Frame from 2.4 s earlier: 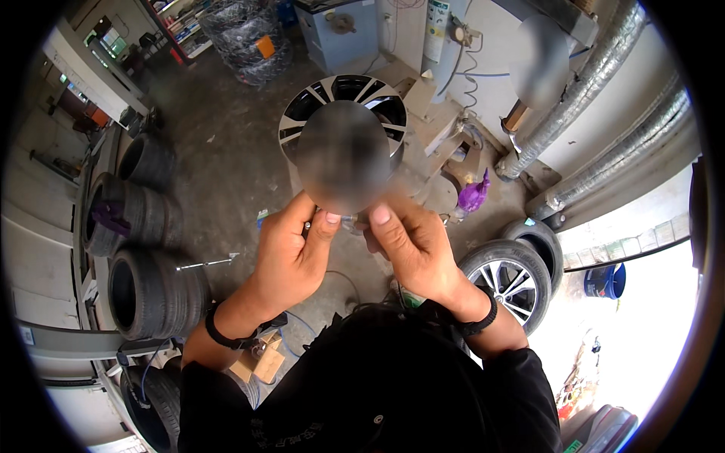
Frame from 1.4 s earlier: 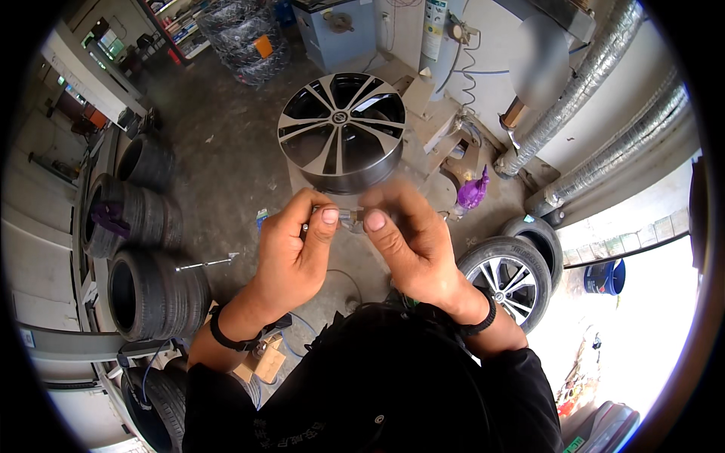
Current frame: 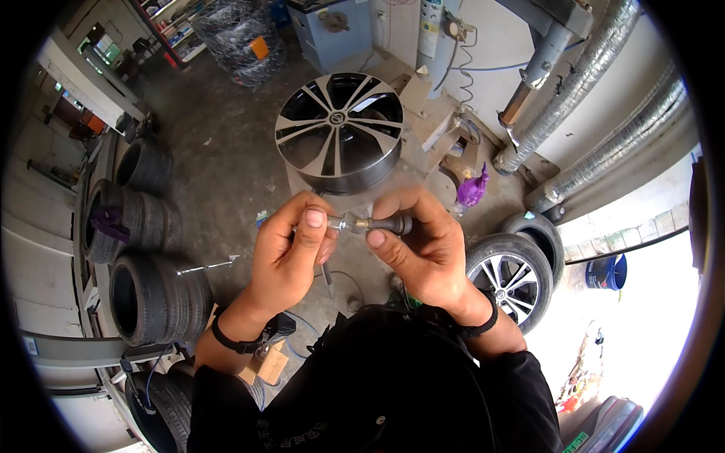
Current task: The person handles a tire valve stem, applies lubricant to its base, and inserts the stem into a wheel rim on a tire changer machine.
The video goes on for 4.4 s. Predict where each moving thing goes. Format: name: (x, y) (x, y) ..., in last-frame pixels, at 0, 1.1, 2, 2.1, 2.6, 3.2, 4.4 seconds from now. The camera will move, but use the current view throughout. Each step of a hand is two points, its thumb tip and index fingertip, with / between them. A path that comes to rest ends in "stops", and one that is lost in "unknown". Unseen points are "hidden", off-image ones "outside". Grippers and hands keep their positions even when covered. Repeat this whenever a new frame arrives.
black rubber valve stem with brass tip: (386, 225) (382, 219) (443, 188) (446, 190) (449, 188) (457, 186) hidden
metal valve stem puller tool: (333, 238) (321, 259) (322, 264) (327, 261) (346, 204) (371, 202) (372, 232)
left hand: (315, 210)/(330, 230) (294, 191)/(321, 218) (296, 210)/(328, 225) (300, 206)/(329, 223) (329, 191)/(344, 208) (355, 189)/(365, 209) (362, 221)/(369, 239)
right hand: (367, 238)/(378, 213) (368, 228)/(374, 211) (450, 184)/(444, 184) (451, 186)/(445, 187) (454, 186)/(448, 186) (461, 182)/(455, 183) (418, 205)/(414, 208)

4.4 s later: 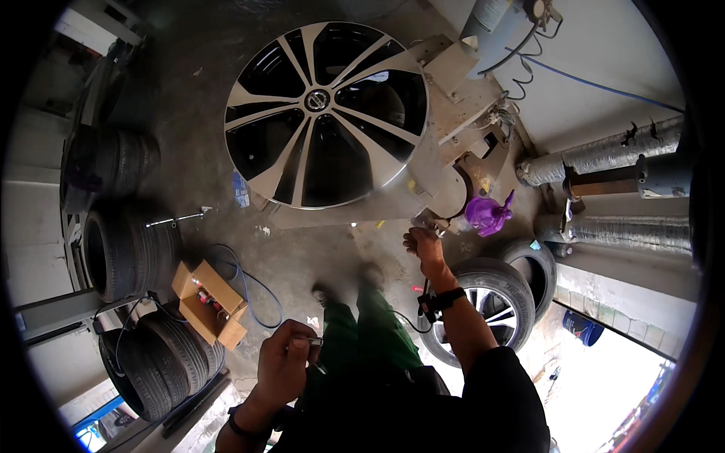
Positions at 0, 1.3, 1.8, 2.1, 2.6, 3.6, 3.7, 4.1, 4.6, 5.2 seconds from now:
black rubber valve stem with brass tip: hidden (154, 427) outside (157, 451) outside outside outside outside stops
metal valve stem puller tool: (315, 343) (209, 432) (204, 450) (208, 449) (220, 447) (222, 449) (223, 445) stops
left hand: (301, 333)/(312, 341) (107, 394)/(147, 409) outside outside/(154, 443) outside/(150, 447) outside/(147, 442) outside/(148, 448) outside/(148, 450) outside/(151, 448) outside/(148, 444)
right hand: (413, 229)/(407, 231) (206, 441)/(209, 426) (199, 452)/(194, 440) (202, 451)/(198, 439) (206, 448)/(209, 436) (211, 451)/(211, 437) (212, 447)/(212, 433) stops

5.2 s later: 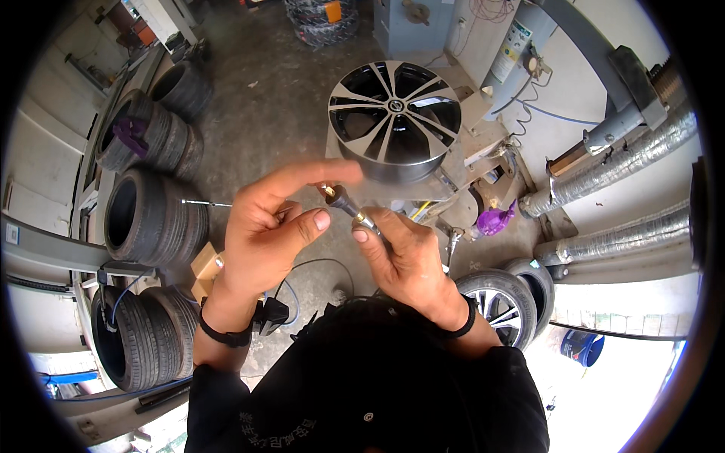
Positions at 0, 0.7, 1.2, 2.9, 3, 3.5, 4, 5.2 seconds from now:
black rubber valve stem with brass tip: (341, 202) (337, 205) (333, 212) (295, 233) (289, 229) (290, 211) (317, 171) (327, 137)
metal valve stem puller tool: (370, 225) (367, 228) (362, 233) (329, 243) (329, 241) (333, 226) (338, 178) (338, 146)
left hand: (342, 215)/(340, 170) (337, 217)/(336, 179) (334, 224)/(333, 184) (299, 224)/(280, 213) (297, 228)/(279, 216) (298, 214)/(295, 199) (312, 167)/(309, 172) (325, 134)/(327, 140)
right hand: (354, 234)/(362, 216) (350, 236)/(360, 219) (346, 240)/(356, 222) (322, 249)/(325, 235) (320, 248)/(322, 235) (325, 231)/(326, 222) (336, 183)/(336, 177) (335, 151)/(341, 145)

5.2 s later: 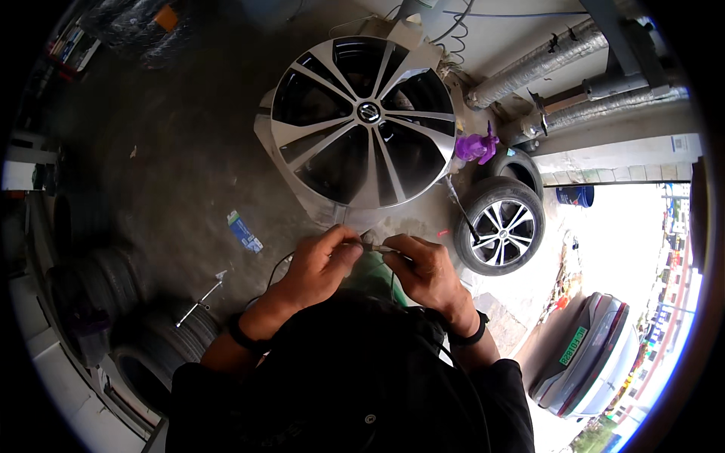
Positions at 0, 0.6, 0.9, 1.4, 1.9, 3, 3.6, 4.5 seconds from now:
black rubber valve stem with brass tip: (360, 245) (357, 258) (350, 261) (352, 243) hidden hidden hidden hidden
metal valve stem puller tool: (385, 249) (383, 266) (373, 266) (371, 244) (449, 220) hidden hidden (399, 127)
left hand: (361, 248)/(358, 245) (358, 253)/(360, 263) (345, 252)/(350, 264) (343, 234)/(351, 242) (315, 219)/(325, 230) (328, 198)/(327, 203) (332, 189)/(334, 194) (336, 187)/(342, 191)
right hand: (390, 260)/(388, 246) (386, 278)/(387, 264) (377, 277)/(377, 264) (376, 250)/(374, 242) (377, 218)/(376, 211) (357, 188)/(361, 184) (349, 184)/(355, 180) (349, 178)/(340, 165)

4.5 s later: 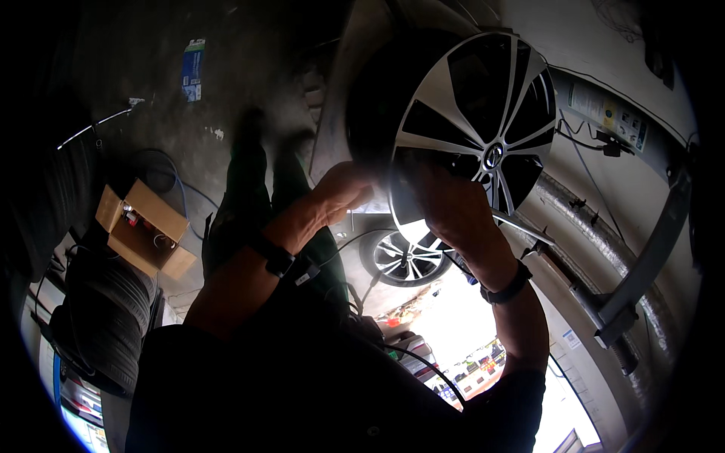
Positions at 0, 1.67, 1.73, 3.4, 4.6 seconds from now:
right hand: (416, 186)/(420, 163) (417, 187)/(416, 168) (417, 187)/(415, 169) (413, 184)/(421, 176) (404, 182)/(406, 173)

